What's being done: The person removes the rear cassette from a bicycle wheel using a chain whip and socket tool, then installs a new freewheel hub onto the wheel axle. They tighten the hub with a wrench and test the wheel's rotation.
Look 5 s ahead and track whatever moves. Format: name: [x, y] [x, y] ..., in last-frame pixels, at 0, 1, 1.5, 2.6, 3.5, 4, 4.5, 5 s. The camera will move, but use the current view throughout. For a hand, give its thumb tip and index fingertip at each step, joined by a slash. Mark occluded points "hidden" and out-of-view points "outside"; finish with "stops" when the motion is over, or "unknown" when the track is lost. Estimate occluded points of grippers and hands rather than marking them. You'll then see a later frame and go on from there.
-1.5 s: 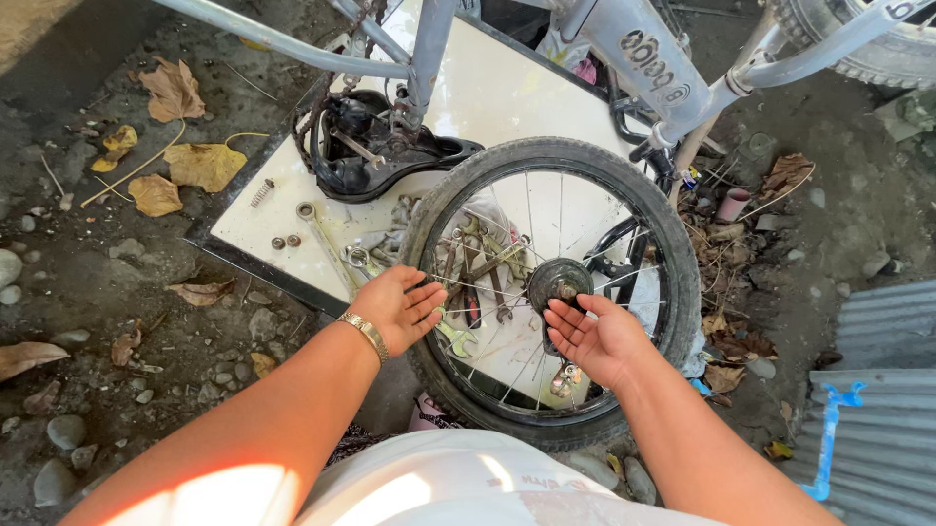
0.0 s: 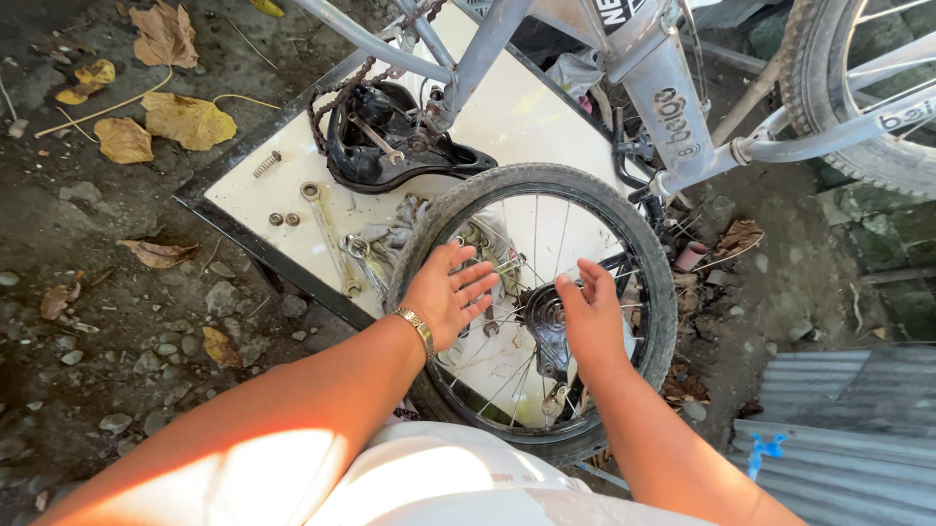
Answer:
bicycle rear wheel with black brake drum: [535, 310] [535, 310] [529, 309] [612, 243] [635, 165] [620, 164] [611, 166] [615, 173]
left hand: [452, 244]/[473, 253] [410, 248]/[405, 253] [418, 266]/[379, 256] [482, 209]/[451, 194] [530, 118]/[487, 62] [517, 106]/[486, 46] [507, 111]/[472, 45] [503, 119]/[473, 41]
right hand: [562, 281]/[580, 264] [579, 283]/[570, 292] [558, 289]/[554, 291] [664, 283]/[653, 272] [651, 249]/[649, 232] [624, 244]/[624, 235] [615, 247]/[609, 239] [572, 272]/[572, 280]

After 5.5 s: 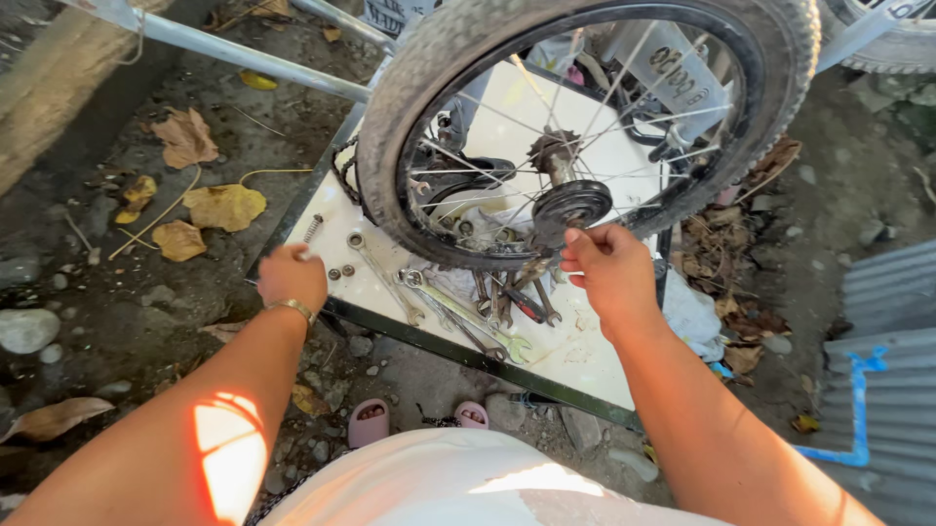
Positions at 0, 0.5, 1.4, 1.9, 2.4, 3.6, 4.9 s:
bicycle rear wheel with black brake drum: [582, 129] [555, 124] [550, 132] [560, 122] [560, 122] [558, 127] [561, 136]
small metal axle nut: [333, 273] hidden hidden hidden hidden [562, 236] [566, 246]
left hand: [317, 258]/[305, 248] [342, 278]/[356, 254] [340, 282]/[328, 260] [478, 287]/[477, 270] [568, 276]/[600, 229] [559, 205]/[537, 195] [560, 205]/[536, 199]
right hand: [571, 234]/[573, 244] [560, 229]/[562, 244] [553, 233]/[563, 242] [594, 260]/[608, 263] [570, 258]/[571, 259] [567, 248]/[573, 257] [582, 239]/[550, 264]

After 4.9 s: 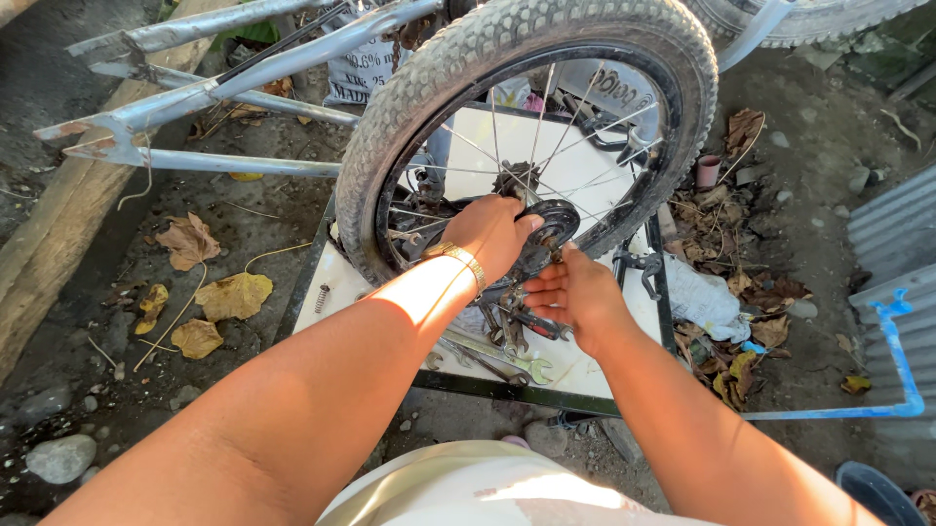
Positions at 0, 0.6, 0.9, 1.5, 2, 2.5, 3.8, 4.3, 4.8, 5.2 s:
small metal axle nut: [556, 254] [549, 243] [548, 242] [553, 248] [545, 237] hidden [544, 240] [549, 243] [547, 245] [541, 241]
right hand: [567, 243]/[543, 273] [547, 249]/[563, 265] [547, 248]/[560, 266] [563, 235]/[551, 259] [545, 240]/[554, 267] [572, 235]/[555, 260] [546, 245]/[560, 267] [562, 239]/[540, 267] [552, 235]/[540, 263] [539, 241]/[559, 274]

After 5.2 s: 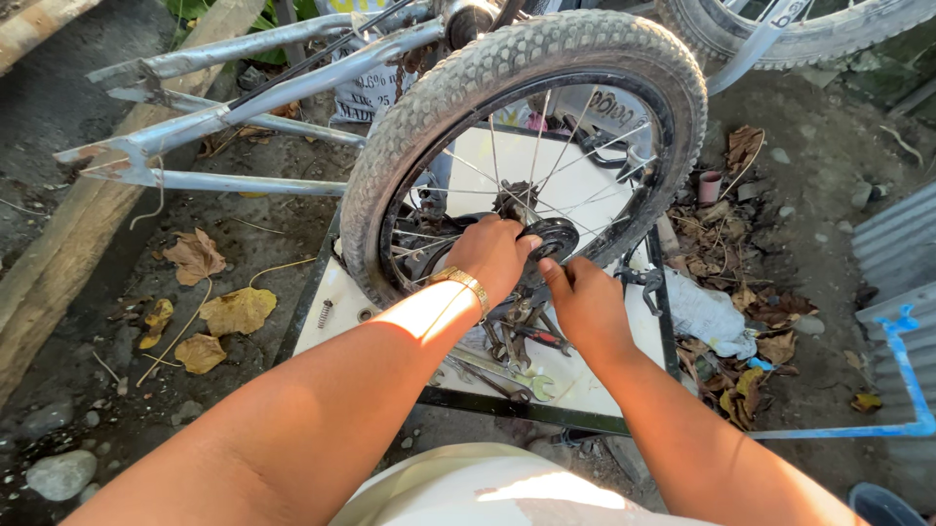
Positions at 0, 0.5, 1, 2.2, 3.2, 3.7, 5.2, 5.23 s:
right hand: [542, 259]/[563, 291] [571, 247]/[550, 282] [553, 248]/[546, 281] [549, 259]/[571, 293] [551, 260]/[555, 288] [547, 268]/[573, 275] [569, 245]/[554, 278] [565, 247]/[558, 278]

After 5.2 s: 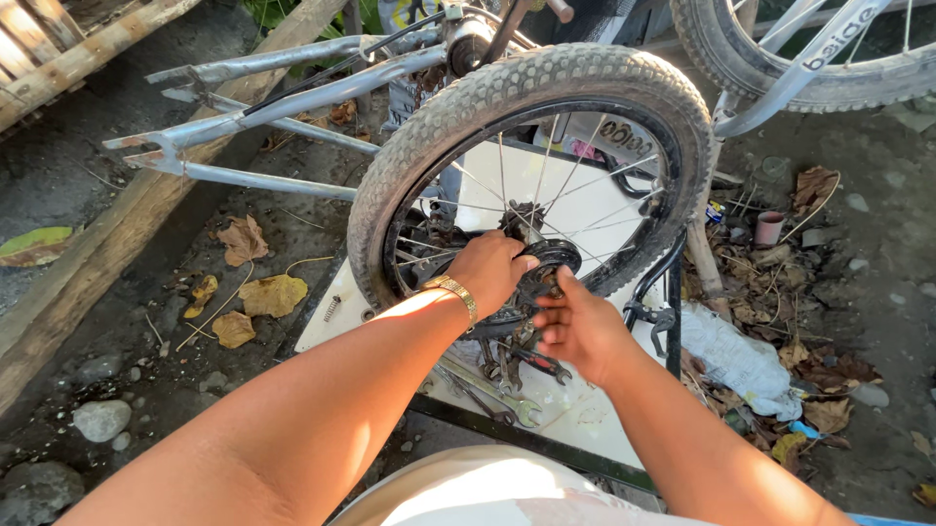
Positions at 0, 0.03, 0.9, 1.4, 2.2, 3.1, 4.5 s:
bicycle rear wheel with black brake drum: [531, 194] [530, 194] [541, 195] [556, 198] [524, 205] [560, 195] [554, 198]
left hand: [533, 261]/[516, 261] [533, 261]/[517, 260] [430, 191]/[393, 136] [438, 212]/[381, 155] [406, 161]/[397, 140] [540, 282]/[553, 306] [552, 287]/[557, 313]
right hand: [565, 276]/[547, 307] [559, 277]/[550, 307] [561, 275]/[560, 303] [565, 271]/[560, 299] [554, 282]/[551, 307] [566, 290]/[558, 308] [564, 109]/[553, 119]

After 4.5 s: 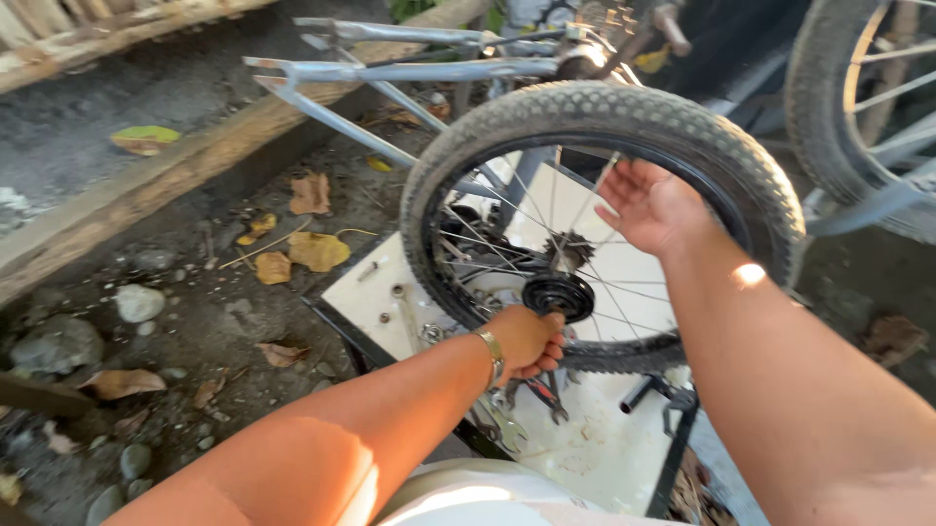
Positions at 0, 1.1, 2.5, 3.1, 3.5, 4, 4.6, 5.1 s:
bicycle rear wheel with black brake drum: [592, 234] [611, 239] [611, 252] stops
left hand: [562, 317]/[560, 344] [561, 323]/[562, 343] [560, 328]/[572, 351] [572, 338]/[560, 350] [561, 330]/[566, 349] [558, 334]/[563, 352] [558, 333]/[565, 355] [571, 337]/[562, 349]
right hand: [629, 154]/[616, 160] [571, 235]/[575, 248] [578, 242]/[577, 257] [578, 242]/[578, 256] [581, 243]/[575, 260] [579, 244]/[578, 261] stops

